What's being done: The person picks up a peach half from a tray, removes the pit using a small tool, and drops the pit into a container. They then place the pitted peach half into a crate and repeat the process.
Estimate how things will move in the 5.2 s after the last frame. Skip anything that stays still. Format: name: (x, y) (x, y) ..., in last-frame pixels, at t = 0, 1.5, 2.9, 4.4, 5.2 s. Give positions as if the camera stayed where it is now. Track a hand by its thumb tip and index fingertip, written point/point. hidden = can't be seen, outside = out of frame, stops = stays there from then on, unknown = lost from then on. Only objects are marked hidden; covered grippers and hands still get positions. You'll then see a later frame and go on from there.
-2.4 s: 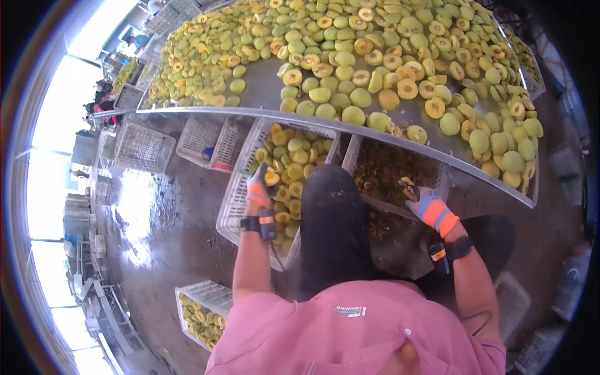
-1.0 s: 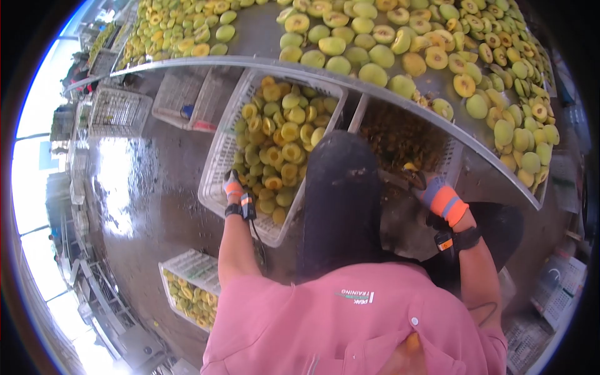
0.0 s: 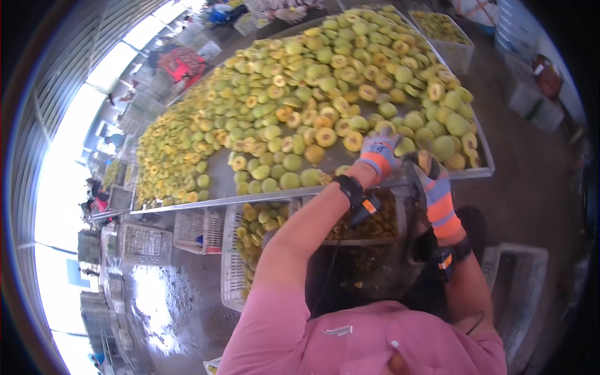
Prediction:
wooden-handled pitting tool: (424, 161) (368, 184) (369, 187) (359, 202) (361, 210)
pale green peach half: (401, 145) (353, 178) (352, 198) (347, 188) (351, 189)
left hand: (399, 158)/(399, 135) (348, 171)/(358, 166) (348, 181)/(361, 175) (347, 184)/(349, 176) (354, 185)/(354, 179)
right hand: (412, 168)/(411, 159) (363, 197)/(370, 194) (362, 201)/(359, 190) (348, 211)/(346, 205) (353, 220)/(355, 215)

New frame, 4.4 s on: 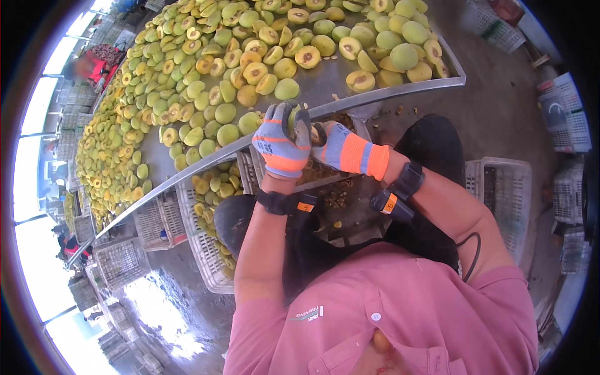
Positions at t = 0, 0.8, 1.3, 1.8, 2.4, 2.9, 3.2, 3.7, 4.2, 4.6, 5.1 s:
wooden-handled pitting tool: (316, 134) (320, 143) (322, 142) (326, 160) (326, 164) (316, 149) (319, 137) (312, 157) (314, 155) (356, 86) (397, 65)
pale green peach half: (295, 120) (301, 121) (304, 123) (308, 141) (309, 142) (296, 136) (242, 145) (226, 250) hidden hidden hidden
yellow-green peach half: (288, 108) (288, 108) (288, 108) (288, 108) (288, 108) (288, 108) (288, 108) (288, 108) (288, 108) (288, 108) (329, 81)
left hand: (294, 114)/(295, 104) (304, 114)/(303, 108) (311, 116)/(318, 113) (318, 134)/(326, 133) (315, 138)/(324, 126) (273, 121)/(295, 119) (211, 139)/(236, 122) (225, 244)/(221, 241) (213, 233)/(214, 228) (301, 79)/(300, 71) (349, 68)/(333, 61)
right hand: (305, 149)/(300, 142) (313, 158)/(314, 152) (325, 160)/(326, 167) (330, 176)/(328, 182) (334, 180)/(330, 191) (320, 157)/(317, 170) (310, 146)/(316, 151) (305, 172)/(306, 167) (310, 170)/(309, 166) (343, 93)/(340, 94) (384, 70)/(382, 72)

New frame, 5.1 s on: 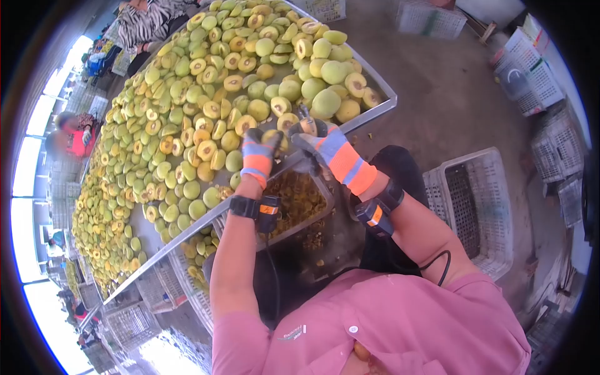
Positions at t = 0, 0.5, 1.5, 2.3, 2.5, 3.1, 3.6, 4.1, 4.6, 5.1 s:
wooden-handled pitting tool: (307, 125) (275, 163) (272, 71) (294, 16) (277, 38) (247, 51) (221, 138) (176, 140) (178, 157) (159, 176)
yellow-green peach half: (273, 141) (257, 170) (250, 179) (254, 188) (261, 187) (252, 183) (217, 174) (207, 186) (206, 195) (206, 197)
left hand: (278, 132)/(265, 127) (249, 172)/(247, 160) (222, 172)/(233, 165) (216, 175)/(230, 166) (222, 173)/(239, 167) (211, 177)/(220, 162) (180, 187)/(195, 172) (167, 201)/(175, 188) (162, 214)/(170, 201) (164, 218)/(169, 207)
right hand: (296, 136)/(296, 136) (266, 179)/(264, 169) (274, 74)/(271, 64) (286, 26)/(297, 22) (270, 49)/(280, 39) (247, 57)/(251, 44) (225, 144)/(217, 135) (178, 148)/(177, 136) (181, 167)/(182, 157) (161, 179)/(160, 172)

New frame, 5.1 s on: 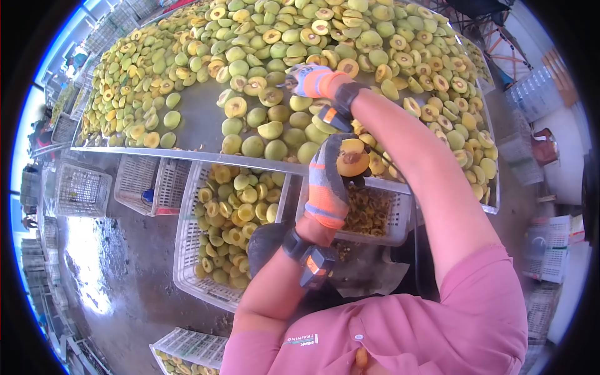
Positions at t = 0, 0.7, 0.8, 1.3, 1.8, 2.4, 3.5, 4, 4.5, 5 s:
wooden-handled pitting tool: (290, 83) (255, 92) (229, 93) (298, 96) (404, 157) (399, 188) (387, 199) (383, 203) (405, 218) (415, 225)
yellow-green peach half: (352, 157) (312, 152) (299, 151) (300, 152) (342, 158) (394, 181) (394, 192) (400, 194) (408, 203) (412, 206)
left hand: (338, 144)/(353, 140) (292, 143)/(300, 132) (296, 146)/(290, 132) (281, 142)/(292, 131) (321, 142)/(342, 138) (390, 161)/(400, 159) (394, 179)/(400, 177) (401, 182)/(404, 178) (414, 193)/(414, 194) (416, 197)/(414, 196)
right hand: (293, 89)/(292, 80) (254, 103)/(248, 91) (230, 104)/(227, 95) (296, 113)/(301, 101) (391, 166)/(390, 167) (395, 205)/(385, 199) (381, 222)/(382, 210) (376, 220)/(375, 212) (415, 222)/(400, 229) (414, 233)/(414, 244)

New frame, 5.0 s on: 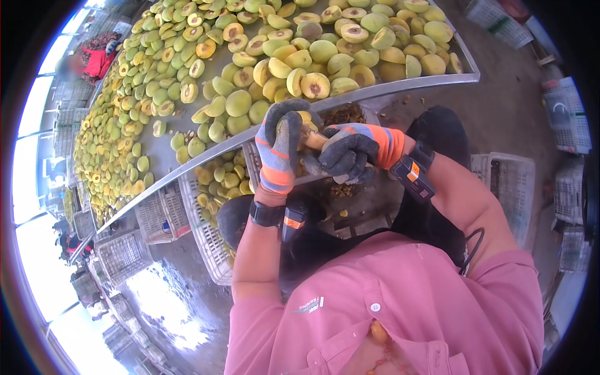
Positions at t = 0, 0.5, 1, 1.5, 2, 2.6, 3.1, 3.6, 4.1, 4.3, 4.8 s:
wooden-handled pitting tool: (317, 142) (325, 149) (331, 139) (315, 133) (322, 133) (328, 110) (325, 112) (328, 117) (329, 119) (323, 122) (325, 123)
yellow-green peach half: (302, 124) (235, 134) hidden hidden hidden hidden hidden hidden hidden hidden hidden
yellow peach half: (315, 86) (315, 86) (315, 86) (315, 86) (320, 84) (295, 94) (301, 107) (307, 106) (308, 108) (299, 113) (302, 110)
left hand: (292, 114)/(305, 112) (207, 130)/(230, 117) (215, 218)/(212, 214) (191, 185)/(190, 175) (321, 86)/(317, 62) (301, 92)/(291, 79) (295, 92)/(301, 84) (315, 103)/(311, 90) (316, 106)/(312, 92) (309, 104)/(311, 99) (316, 107)/(317, 99)
right hand: (321, 151)/(329, 163) (326, 161)/(333, 156) (330, 150)/(337, 139) (311, 144)/(316, 150) (319, 146)/(323, 147) (319, 122)/(320, 119) (321, 128)/(323, 121) (323, 132)/(322, 125) (323, 134)/(322, 125) (326, 138)/(331, 128) (324, 140)/(324, 136)

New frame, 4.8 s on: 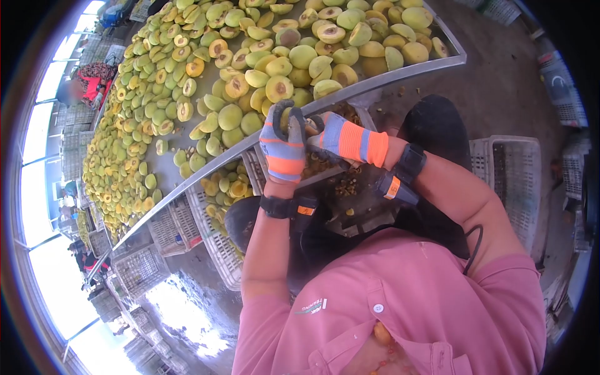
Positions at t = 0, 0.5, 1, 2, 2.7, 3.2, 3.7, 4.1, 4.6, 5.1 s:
wooden-handled pitting tool: (310, 128) (309, 128) (310, 129) (315, 144) (308, 141) (311, 156) (313, 160) (311, 159) (304, 150) (298, 130)
yellow peach half: (286, 118) (284, 119) (283, 119) (307, 130) (251, 146) (218, 201) hidden hidden hidden hidden
left hand: (295, 114)/(296, 106) (294, 108)/(297, 107) (291, 107)/(298, 104) (301, 123)/(311, 124) (230, 138)/(249, 133) (218, 206)/(216, 204) (235, 173)/(232, 166) (230, 173)/(227, 167) (231, 124)/(217, 113) (216, 133)/(218, 106)
right hand: (309, 145)/(311, 140) (312, 143)/(314, 136) (311, 147)/(308, 141) (318, 159)/(325, 159) (313, 152)/(312, 161) (311, 173)/(310, 169) (314, 174)/(317, 166) (312, 172)/(314, 167) (304, 163)/(312, 153) (290, 136)/(291, 141)

